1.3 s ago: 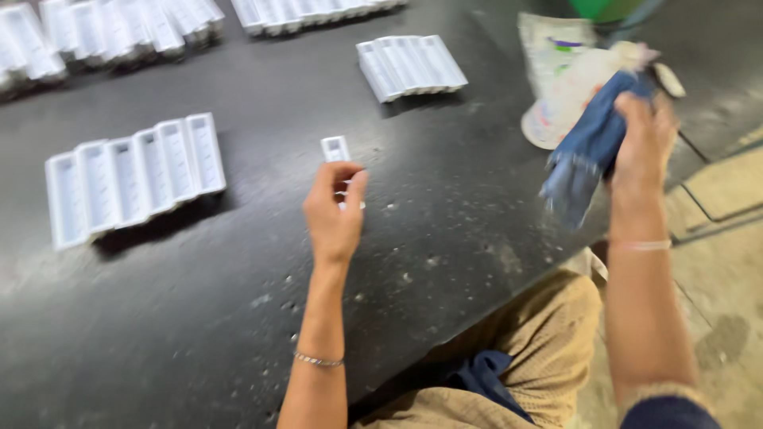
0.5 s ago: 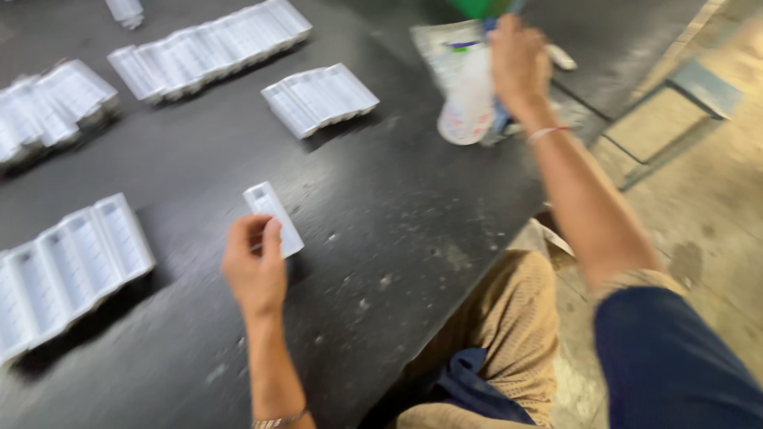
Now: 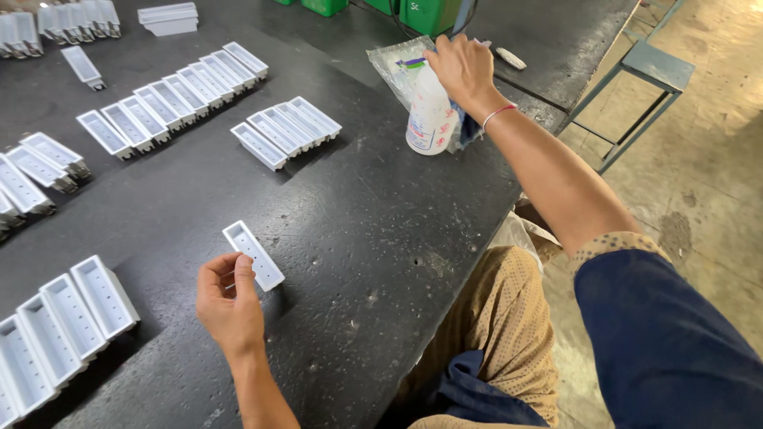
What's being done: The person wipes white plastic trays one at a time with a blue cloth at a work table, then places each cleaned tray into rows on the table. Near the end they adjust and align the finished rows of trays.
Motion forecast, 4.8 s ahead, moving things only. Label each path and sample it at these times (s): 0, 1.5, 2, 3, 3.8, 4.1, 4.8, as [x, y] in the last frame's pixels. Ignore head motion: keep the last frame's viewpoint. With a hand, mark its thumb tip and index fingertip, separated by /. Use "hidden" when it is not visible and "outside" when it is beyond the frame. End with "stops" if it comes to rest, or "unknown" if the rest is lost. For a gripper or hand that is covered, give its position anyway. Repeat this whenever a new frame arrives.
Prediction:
blue denim cloth: [469, 117] hidden [300, 244] [269, 256] [321, 236] [313, 232] [304, 266]
white plastic tray: [253, 255] [253, 255] [253, 262] [253, 256] [250, 247] [242, 253] [233, 258]
white plastic bottle with printed label: [434, 105] [385, 154] stops
left hand: [243, 259]/[240, 259] [211, 262]/[211, 261] [239, 260]/[236, 253] [247, 257]/[232, 239] [268, 259]/[232, 238] [252, 263]/[231, 241] [268, 247]/[247, 236]

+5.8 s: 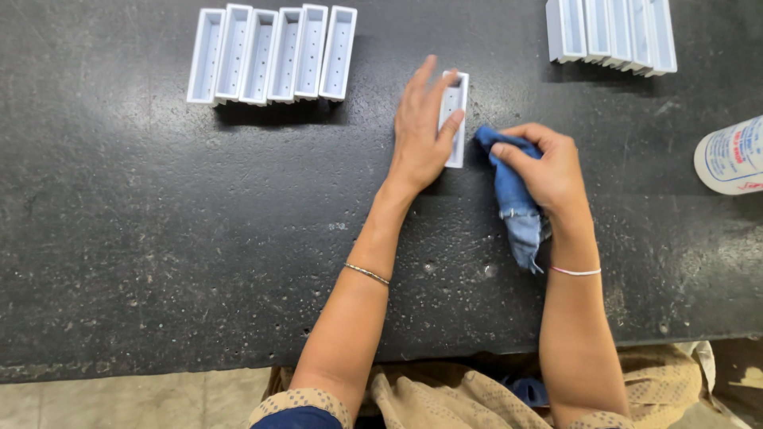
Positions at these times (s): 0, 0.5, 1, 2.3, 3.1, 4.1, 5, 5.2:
blue denim cloth: [515, 197] [471, 195] [482, 168] [455, 189] [447, 211] [495, 120] [557, 153] [572, 146]
white plastic tray: [452, 119] [453, 117] [468, 117] [451, 110] [453, 112] [455, 107] [452, 105] [443, 93]
left hand: [459, 111]/[455, 79] [432, 92]/[438, 92] [467, 109]/[464, 105] [440, 101]/[439, 91] [440, 103]/[440, 90] [458, 122]/[449, 85] [458, 117]/[446, 80] [452, 111]/[447, 69]
right hand: [500, 147]/[501, 136] [462, 148]/[463, 129] [478, 111]/[488, 104] [450, 135]/[454, 122] [443, 165]/[447, 153] [479, 73]/[485, 56] [562, 105]/[569, 98] [583, 101]/[592, 96]

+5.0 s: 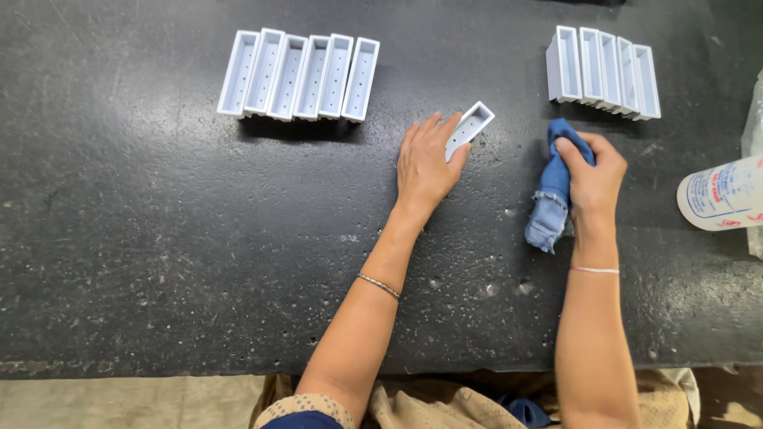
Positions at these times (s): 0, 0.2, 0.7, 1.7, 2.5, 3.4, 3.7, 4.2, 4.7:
blue denim cloth: [554, 185] [569, 179] [574, 176] [600, 173] [556, 180] [469, 230] [494, 192] [505, 185] [457, 213]
white plastic tray: [461, 135] [454, 124] [416, 95] [387, 80] stops
white plastic tray: [568, 63] [568, 63] [568, 63] [568, 64] [462, 145] [476, 147] [476, 147] [478, 148] [483, 145]
left hand: [466, 146]/[457, 112] [461, 140]/[459, 103] [411, 119]/[419, 77] [583, 115]/[600, 81] [481, 195]/[453, 138] [453, 176]/[434, 124] [453, 182]/[434, 125] [453, 182]/[435, 126] [446, 176]/[430, 122]
right hand: [561, 142]/[566, 136] [579, 139]/[587, 136] [597, 137]/[605, 134] [642, 135]/[644, 134] [581, 133]/[586, 131] [469, 182]/[467, 166] [492, 147]/[489, 134] [507, 137]/[507, 123] [454, 162]/[454, 151]

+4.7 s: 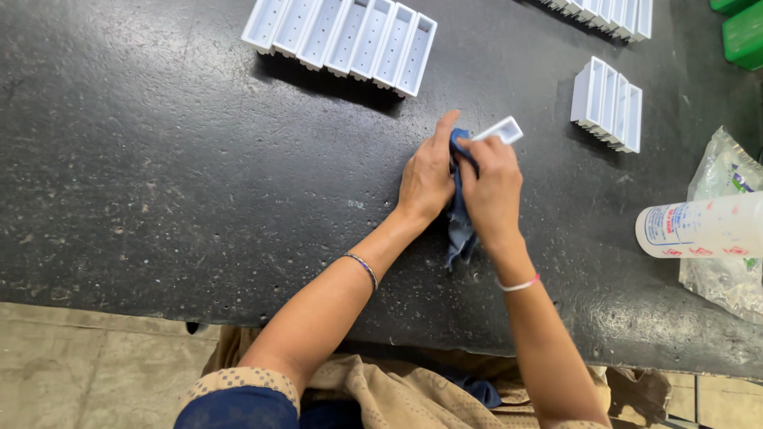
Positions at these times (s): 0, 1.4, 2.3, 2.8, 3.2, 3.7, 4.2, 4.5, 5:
blue denim cloth: [459, 200] [518, 192] [506, 235] [477, 197] [476, 200] [480, 194] [514, 245] [501, 196] [490, 192]
white plastic tray: [485, 143] [480, 153] [467, 160] [473, 161] [474, 166] [473, 162] [453, 156] stops
left hand: [450, 164]/[452, 108] [452, 158]/[450, 108] [452, 128]/[448, 105] [469, 151]/[470, 134] [470, 155]/[475, 137] [469, 152]/[474, 132] [456, 146]/[461, 136] [473, 162]/[468, 136] [473, 161]/[469, 138]
right hand: [467, 151]/[469, 140] [523, 148]/[534, 141] [505, 185]/[507, 176] [491, 152]/[497, 144] [491, 161]/[496, 152] [494, 150]/[500, 141] [507, 198]/[512, 184] [503, 153]/[511, 139] [488, 144]/[495, 134]

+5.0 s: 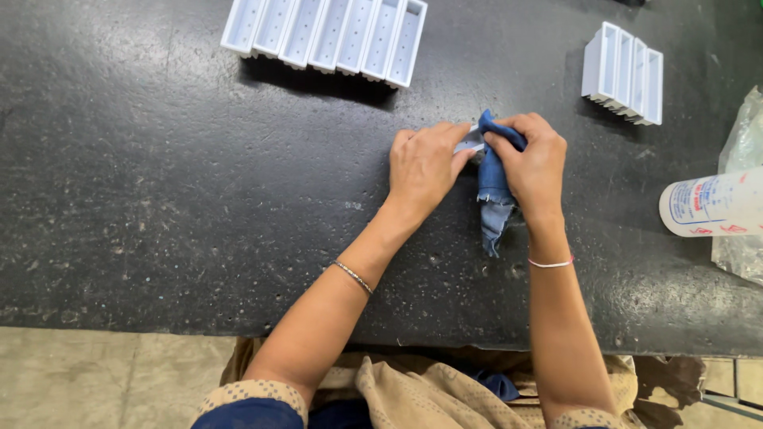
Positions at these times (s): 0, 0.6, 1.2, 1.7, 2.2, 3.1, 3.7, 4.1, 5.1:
blue denim cloth: [494, 181] [528, 209] [596, 199] [591, 194] [590, 192] [588, 194] [590, 191] [594, 195] [507, 198]
white plastic tray: [451, 144] [453, 148] [460, 147] [459, 153] [461, 89] [431, 52] stops
white plastic tray: [607, 61] [607, 61] [607, 61] [607, 61] [607, 61] [603, 64] [535, 115] [463, 162] [477, 163]
left hand: [472, 150]/[466, 126] [470, 151]/[465, 124] [467, 146]/[451, 111] [435, 126]/[434, 98] [474, 127]/[478, 81] [592, 113]/[631, 77] [527, 158]/[548, 136] [460, 213]/[464, 142] [453, 194]/[449, 168]
right hand: [488, 131]/[495, 119] [529, 161]/[536, 153] [631, 159]/[628, 160] [621, 158]/[624, 157] [616, 158]/[622, 153] [622, 157]/[621, 153] [618, 154]/[619, 153] [624, 157]/[625, 157] [517, 150]/[526, 137]

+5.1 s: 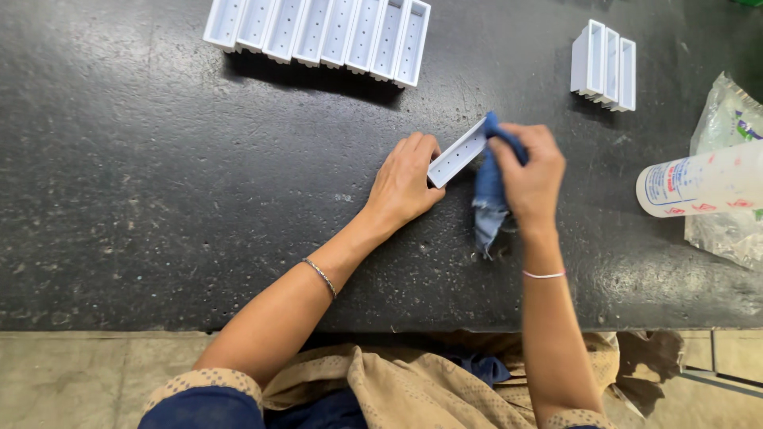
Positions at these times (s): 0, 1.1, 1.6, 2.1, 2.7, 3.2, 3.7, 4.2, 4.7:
blue denim cloth: [491, 185] [476, 196] [467, 182] [449, 222] [463, 202] [496, 183] [525, 191] [498, 179] [491, 176]
white plastic tray: [461, 153] [466, 152] [468, 154] [472, 149] [468, 154] [465, 154] [453, 144] [449, 144] [447, 146]
left hand: [440, 183]/[434, 158] [440, 177]/[434, 158] [436, 174]/[434, 123] [433, 169]/[428, 102] [440, 178]/[446, 149] [438, 179]/[445, 149] [421, 163]/[437, 115] [461, 185]/[466, 137] [461, 190]/[473, 142]
right hand: [499, 138]/[507, 126] [479, 150]/[487, 141] [468, 132]/[472, 121] [443, 184]/[443, 168] [472, 165]/[475, 149] [503, 138]/[508, 128] [528, 145]/[534, 138] [495, 133]/[501, 120] [496, 131]/[503, 122]

